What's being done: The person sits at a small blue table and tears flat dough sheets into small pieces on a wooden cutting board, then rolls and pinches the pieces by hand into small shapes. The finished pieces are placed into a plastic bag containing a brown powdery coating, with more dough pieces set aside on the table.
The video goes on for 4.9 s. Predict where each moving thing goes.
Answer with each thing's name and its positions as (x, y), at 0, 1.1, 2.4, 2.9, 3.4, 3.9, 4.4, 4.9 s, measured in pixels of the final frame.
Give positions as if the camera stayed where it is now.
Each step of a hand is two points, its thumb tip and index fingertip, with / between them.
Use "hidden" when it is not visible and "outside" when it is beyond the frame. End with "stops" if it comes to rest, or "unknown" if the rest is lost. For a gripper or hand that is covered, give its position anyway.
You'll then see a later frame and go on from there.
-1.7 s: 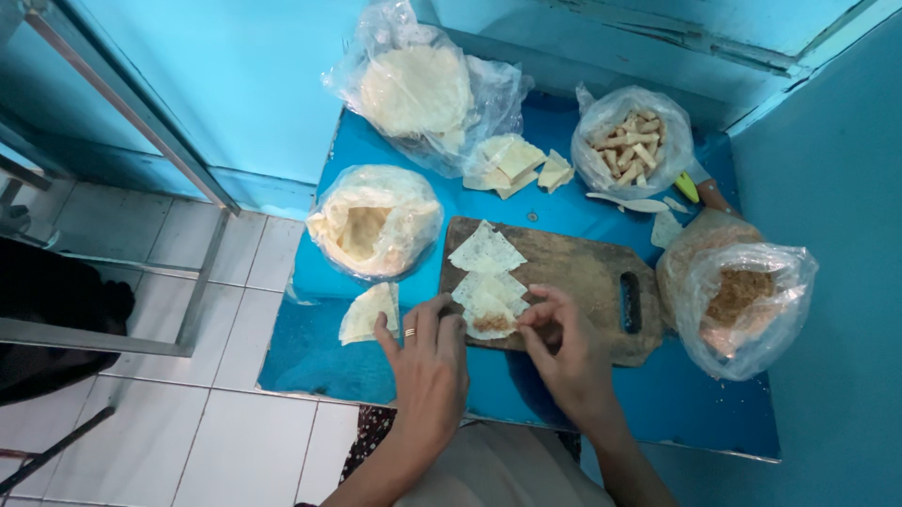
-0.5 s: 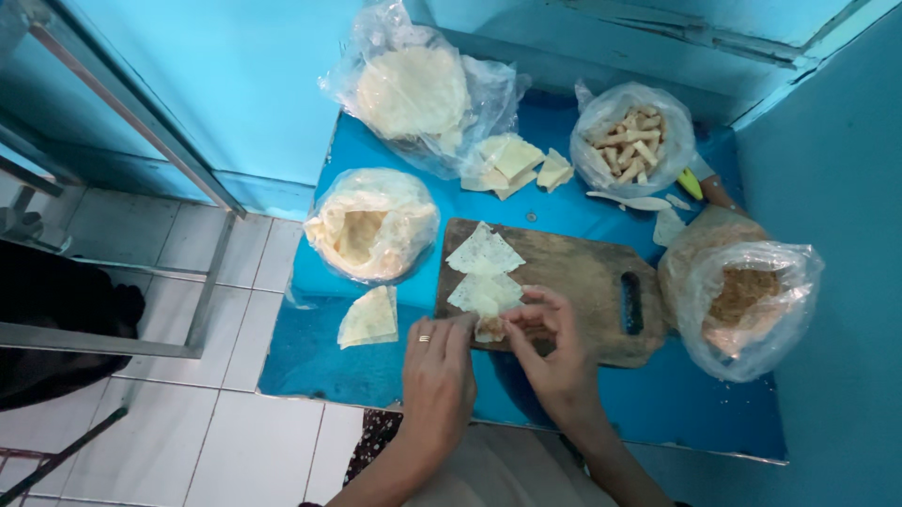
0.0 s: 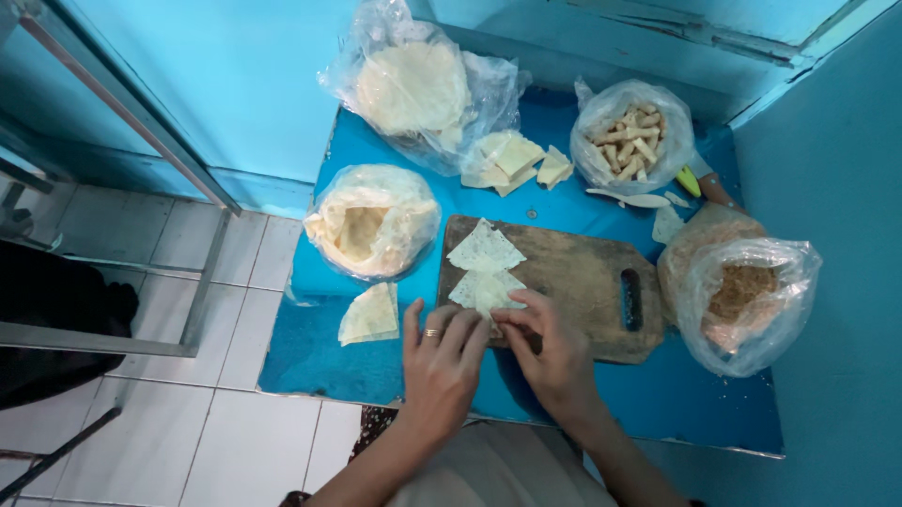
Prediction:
thin dough wrapper with brown filling: (493, 325) (480, 314) (481, 313) (487, 303) (486, 302) (485, 299) (488, 289) (487, 283)
left hand: (477, 344)/(484, 318) (476, 314)/(472, 309) (476, 307)/(470, 298) (473, 316)/(472, 303) (471, 314)/(469, 308) (475, 310)/(479, 290) (475, 312)/(480, 290) (468, 315)/(476, 284)
right hand: (505, 326)/(517, 295) (493, 315)/(482, 283) (495, 316)/(495, 303) (489, 299)/(498, 287) (493, 301)/(499, 289) (498, 302)/(503, 290) (497, 288)/(496, 278) (494, 290)/(495, 274)

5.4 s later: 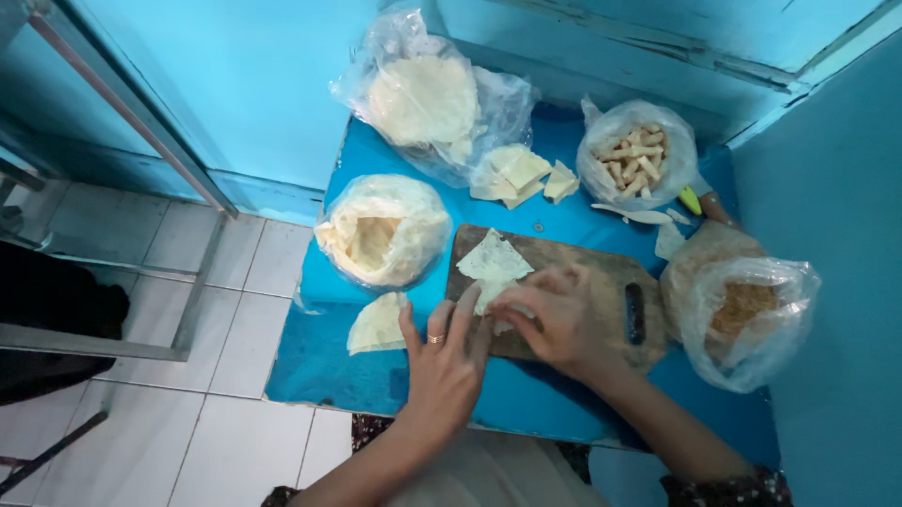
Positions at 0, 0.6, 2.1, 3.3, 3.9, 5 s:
thin dough wrapper with brown filling: (489, 308) (493, 288) hidden hidden hidden hidden
left hand: (479, 346)/(484, 314) (477, 349)/(481, 317) (465, 343)/(483, 312) (452, 315)/(446, 306) (447, 318)/(440, 308) (463, 317)/(454, 293)
right hand: (502, 315)/(498, 303) (495, 292)/(496, 278) (676, 136)/(724, 88) (733, 305)/(736, 256) (742, 291)/(802, 261) (502, 311)/(500, 276)

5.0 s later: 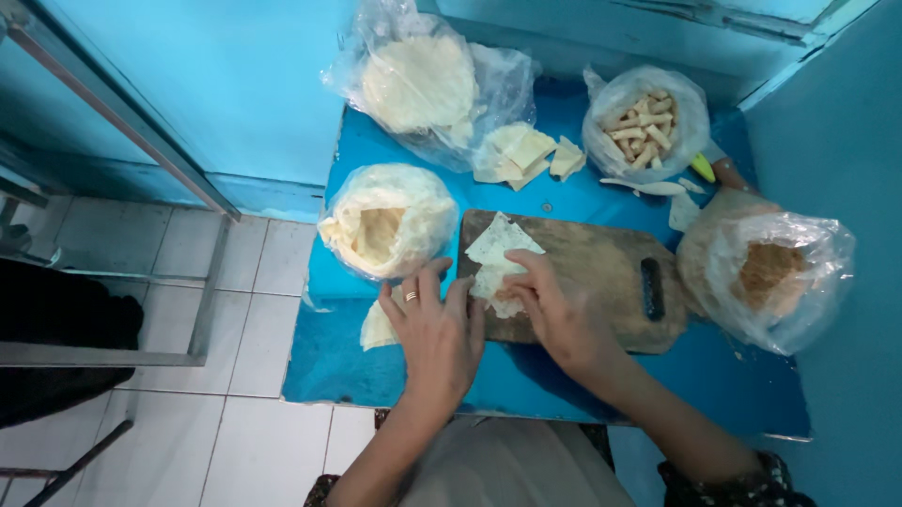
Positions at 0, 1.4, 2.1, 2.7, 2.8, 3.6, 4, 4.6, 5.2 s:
left hand: (478, 302)/(467, 279) (475, 293)/(466, 286) (478, 291)/(469, 285) (489, 295)/(484, 288) (487, 293)/(481, 283) (481, 295)/(478, 290) (491, 297)/(485, 290) (482, 314)/(498, 291) (493, 314)/(504, 289)
right hand: (517, 294)/(513, 258) (757, 263)/(816, 238) (503, 298)/(505, 273) (533, 281)/(540, 253) (555, 276)/(560, 242) (539, 282)/(550, 275) (537, 280)/(546, 274) (525, 285)/(536, 263) (535, 290)/(531, 266)

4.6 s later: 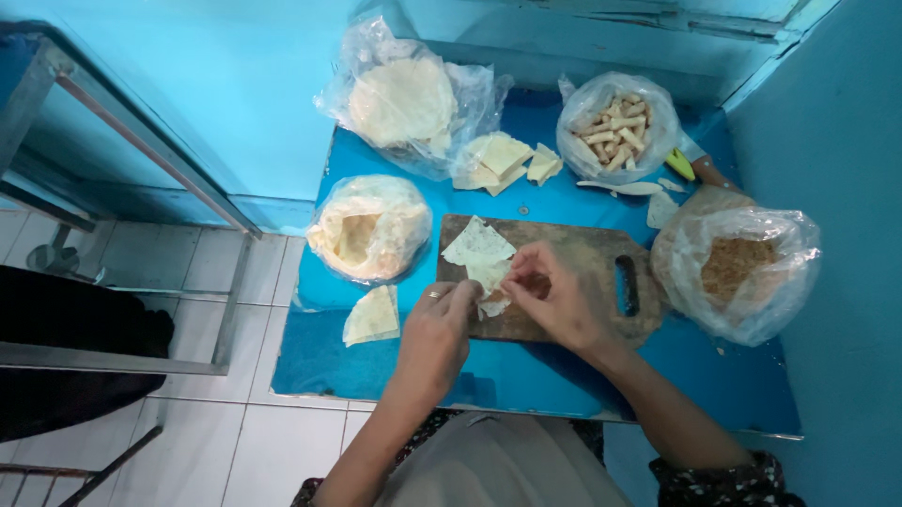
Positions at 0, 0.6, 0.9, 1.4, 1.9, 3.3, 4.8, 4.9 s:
thin dough wrapper with brown filling: (492, 294) (494, 299) (496, 299) (499, 301) (494, 303) (485, 285) (485, 275) (484, 273)
left hand: (463, 314)/(476, 292) (474, 314)/(482, 289) (477, 304)/(481, 284) (473, 321)/(476, 300) (474, 321)/(476, 302) (478, 287)/(476, 279) (469, 314)/(481, 293) (469, 310)/(487, 277)
right hand: (506, 286)/(516, 265) (519, 291)/(513, 268) (506, 292)/(511, 272) (517, 302)/(509, 289) (508, 306)/(512, 293) (499, 290)/(496, 279) (499, 280)/(498, 274) (500, 279)/(496, 271)

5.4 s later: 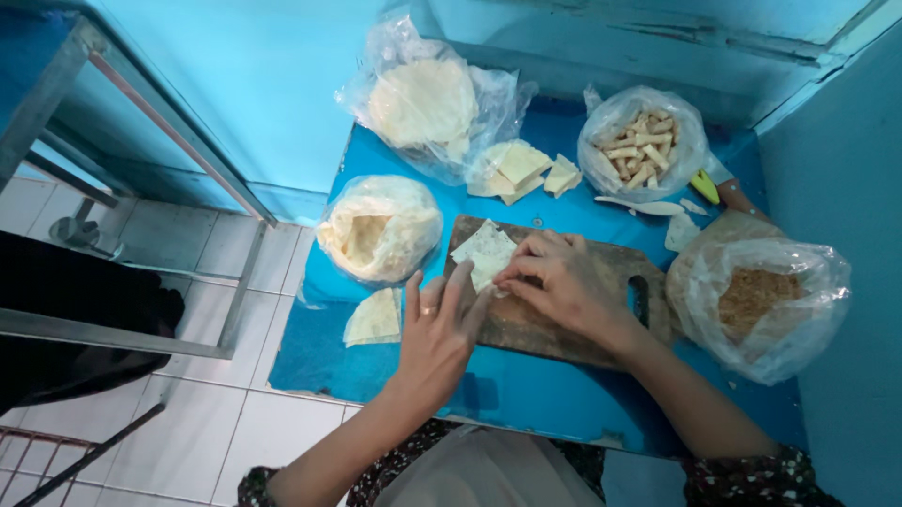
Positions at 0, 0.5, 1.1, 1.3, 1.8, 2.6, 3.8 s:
thin dough wrapper with brown filling: (493, 287) (487, 285) (490, 283) (487, 285) (486, 292) (497, 303) (489, 309)
left hand: (467, 321)/(484, 283) (456, 318)/(472, 290) (468, 294)/(473, 273) (468, 293)/(471, 275) (463, 296)/(479, 275) (463, 303)/(471, 287) (452, 310)/(462, 294)
right hand: (506, 291)/(505, 286) (503, 295)/(505, 287) (504, 298)/(509, 288) (502, 304)/(505, 292) (503, 304)/(495, 283) (515, 323)/(513, 279) (498, 296)/(505, 290)

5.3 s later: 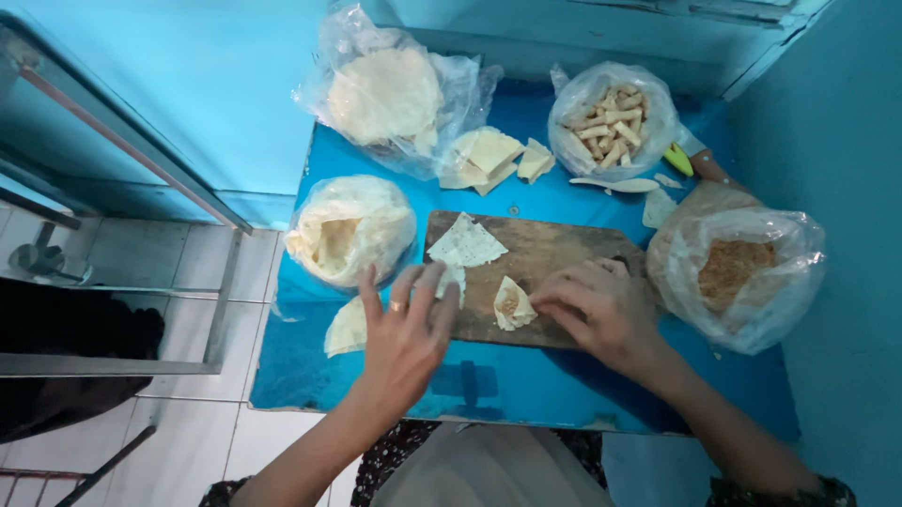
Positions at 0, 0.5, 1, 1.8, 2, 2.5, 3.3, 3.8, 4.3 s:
thin dough wrapper with brown filling: (513, 304) (512, 303) (509, 293) (509, 287) (508, 282) (507, 281) (509, 272) (507, 269) (524, 280)
plain triangular dough wrapper: (450, 283) (432, 276) stops
left hand: (441, 321)/(448, 289) (485, 341)/(491, 316) (498, 312)/(498, 299) (495, 298)/(497, 279) (499, 287)/(500, 270) (496, 280)/(500, 274) (499, 264)/(501, 250) (480, 247)/(491, 229) (521, 289)/(536, 266)
right hand: (547, 311)/(541, 303) (544, 319)/(532, 314) (519, 310)/(529, 303) (517, 313)/(523, 299) (514, 294)/(521, 289) (516, 294)/(522, 287) (516, 269)/(523, 261) (530, 277)/(522, 252) (538, 282)/(536, 238)

